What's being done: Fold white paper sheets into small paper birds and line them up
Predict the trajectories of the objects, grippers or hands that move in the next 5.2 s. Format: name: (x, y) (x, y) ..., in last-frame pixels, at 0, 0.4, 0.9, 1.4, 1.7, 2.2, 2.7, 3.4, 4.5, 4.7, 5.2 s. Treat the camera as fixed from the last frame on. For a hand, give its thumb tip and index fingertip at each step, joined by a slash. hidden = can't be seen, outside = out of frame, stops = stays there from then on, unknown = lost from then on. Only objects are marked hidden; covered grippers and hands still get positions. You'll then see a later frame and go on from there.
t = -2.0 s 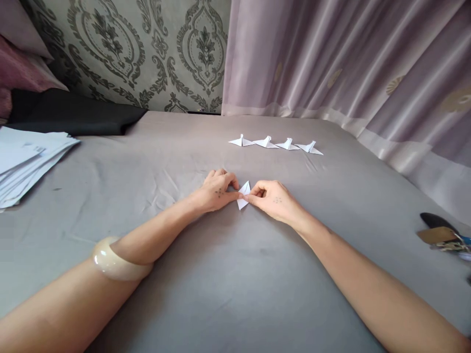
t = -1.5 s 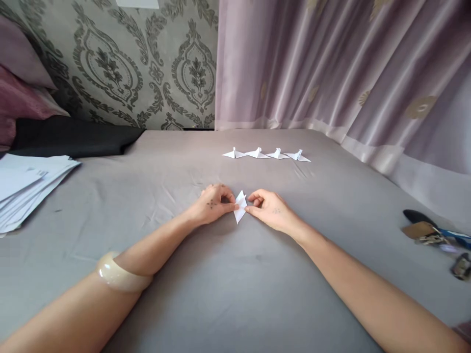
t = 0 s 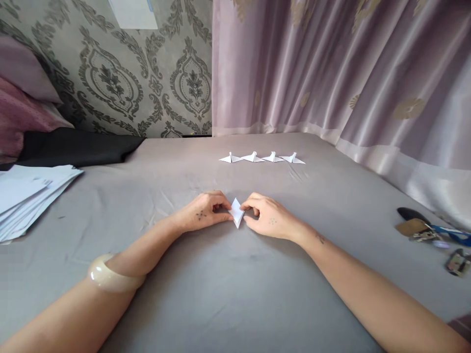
partly folded white paper bird: (236, 213) (236, 212) (236, 210) (236, 210) (236, 211) (237, 210) (236, 212) (236, 211) (235, 189) (234, 190) (239, 193)
left hand: (235, 217)/(232, 214) (231, 208)/(230, 215) (231, 205)/(226, 213) (232, 206)/(228, 210) (232, 207)/(228, 209) (231, 209)/(226, 211) (229, 207)/(229, 206) (222, 224)/(228, 227) (230, 195)/(231, 195) (224, 195)/(227, 198) (241, 201)/(243, 200)
right hand: (249, 217)/(240, 213) (246, 210)/(242, 216) (243, 206)/(243, 212) (241, 209)/(243, 212) (242, 209)/(243, 211) (241, 209)/(244, 211) (241, 209)/(245, 209) (253, 218)/(243, 223) (238, 197)/(241, 186) (236, 190)/(239, 179) (244, 198)/(243, 196)

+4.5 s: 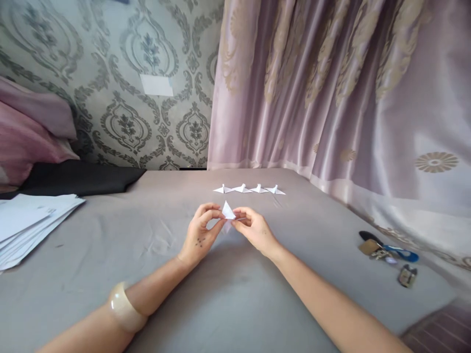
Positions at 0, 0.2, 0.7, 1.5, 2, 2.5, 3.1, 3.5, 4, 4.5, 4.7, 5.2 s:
partly folded white paper bird: (228, 215) (228, 215) (232, 218) (232, 217) (236, 223) (233, 224) (235, 222) (234, 220) (234, 226) (232, 229) (230, 222) (227, 222)
left hand: (225, 220)/(225, 220) (220, 220)/(222, 222) (234, 223)/(235, 224) (234, 223)/(235, 221) (234, 225)/(237, 220) (234, 224)/(232, 227) (235, 225)/(230, 229) (235, 224)/(228, 228) (234, 223)/(227, 215) (234, 224)/(232, 227) (231, 219)/(231, 226) (229, 218)/(228, 226)
right hand: (231, 222)/(233, 213) (229, 215)/(232, 207) (235, 221)/(235, 220) (239, 222)/(238, 221) (241, 215)/(235, 223) (236, 222)/(234, 224) (232, 229)/(230, 223) (236, 224)/(230, 222) (236, 223)/(233, 224) (232, 228)/(236, 229) (230, 229)/(230, 234) (227, 235)/(230, 244)

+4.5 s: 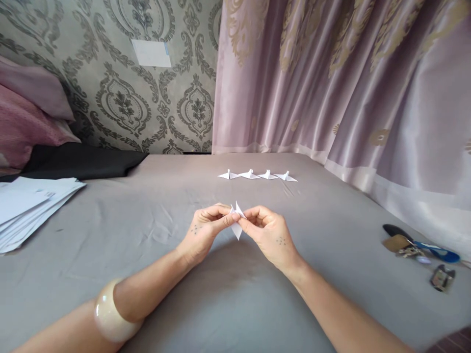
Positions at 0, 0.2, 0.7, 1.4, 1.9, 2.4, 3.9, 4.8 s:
partly folded white paper bird: (237, 221) (235, 213) (232, 212) (237, 215) (237, 221) (239, 222) (237, 219) (239, 227)
left hand: (240, 215)/(238, 219) (236, 209)/(236, 217) (233, 208)/(232, 216) (236, 218)/(236, 219) (235, 221)/(237, 221) (236, 222)/(238, 225) (236, 220)/(234, 223) (242, 223)/(247, 229)
right hand: (237, 219)/(242, 221) (235, 221)/(234, 225) (231, 227)/(234, 236) (245, 218)/(242, 207) (245, 222)/(241, 222) (246, 223)/(242, 226) (245, 219)/(238, 223) (240, 221)/(239, 222)

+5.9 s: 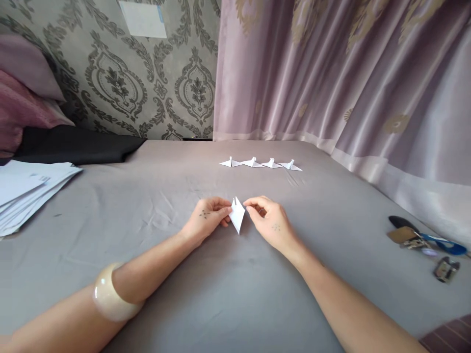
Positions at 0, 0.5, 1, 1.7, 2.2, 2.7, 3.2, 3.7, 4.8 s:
partly folded white paper bird: (237, 215) (234, 218) (234, 216) (233, 215) (233, 217) (234, 217) (236, 218) (235, 217) (233, 206)
left hand: (233, 209)/(234, 210) (224, 223)/(232, 217) (231, 212)/(227, 219) (229, 212)/(223, 220) (230, 215)/(223, 220) (229, 215)/(221, 221) (224, 219)/(232, 225) (231, 225)/(235, 220) (231, 204)/(235, 204)
right hand: (250, 208)/(243, 206) (243, 221)/(235, 215) (244, 210)/(238, 217) (238, 211)/(241, 215) (239, 211)/(243, 217) (238, 212)/(242, 217) (248, 217)/(235, 218) (255, 219)/(241, 216) (237, 210)/(236, 211)

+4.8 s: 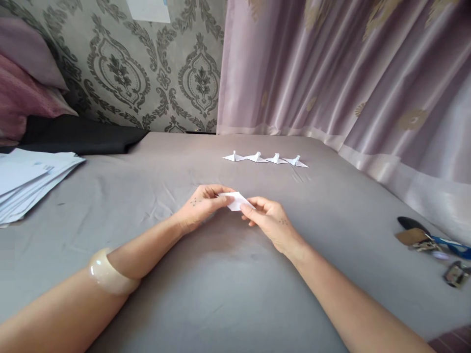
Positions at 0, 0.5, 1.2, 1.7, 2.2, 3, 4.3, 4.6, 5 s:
partly folded white paper bird: (236, 201) (235, 215) (238, 212) (238, 209) (237, 208) (237, 208) (237, 209) (238, 208) (236, 219)
left hand: (235, 199)/(239, 199) (235, 203)/(234, 192) (227, 216)/(229, 220) (233, 210)/(228, 219) (233, 211)/(229, 216) (232, 215)/(227, 216) (226, 231)/(228, 237) (216, 206)/(226, 212) (226, 211)/(233, 212)
right hand: (240, 205)/(239, 206) (242, 215)/(238, 213) (252, 220)/(243, 219) (248, 212)/(246, 221) (244, 212)/(245, 217) (244, 216)/(247, 217) (253, 221)/(242, 224) (256, 212)/(246, 206) (254, 225)/(234, 223)

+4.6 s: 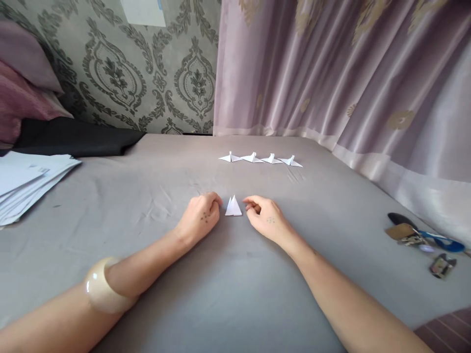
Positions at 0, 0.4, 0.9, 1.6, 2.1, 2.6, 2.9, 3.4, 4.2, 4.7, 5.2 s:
partly folded white paper bird: (233, 207) (232, 218) (233, 209) stops
left hand: (212, 206)/(222, 211) (221, 210)/(229, 211) (230, 207)/(231, 211) (225, 210)/(225, 206) (222, 206)/(228, 200) (232, 205)/(228, 211) (232, 205)/(229, 212) (232, 205)/(227, 214) (231, 204)/(231, 213) stops
right hand: (251, 211)/(241, 205) (249, 223)/(230, 222) (254, 222)/(230, 215) (257, 220)/(240, 222) (251, 207)/(242, 205) (242, 209)/(235, 208) (243, 209)/(237, 208) (239, 208)/(235, 207) (234, 198)/(234, 208) (234, 202)/(237, 206) (236, 206)/(241, 208)

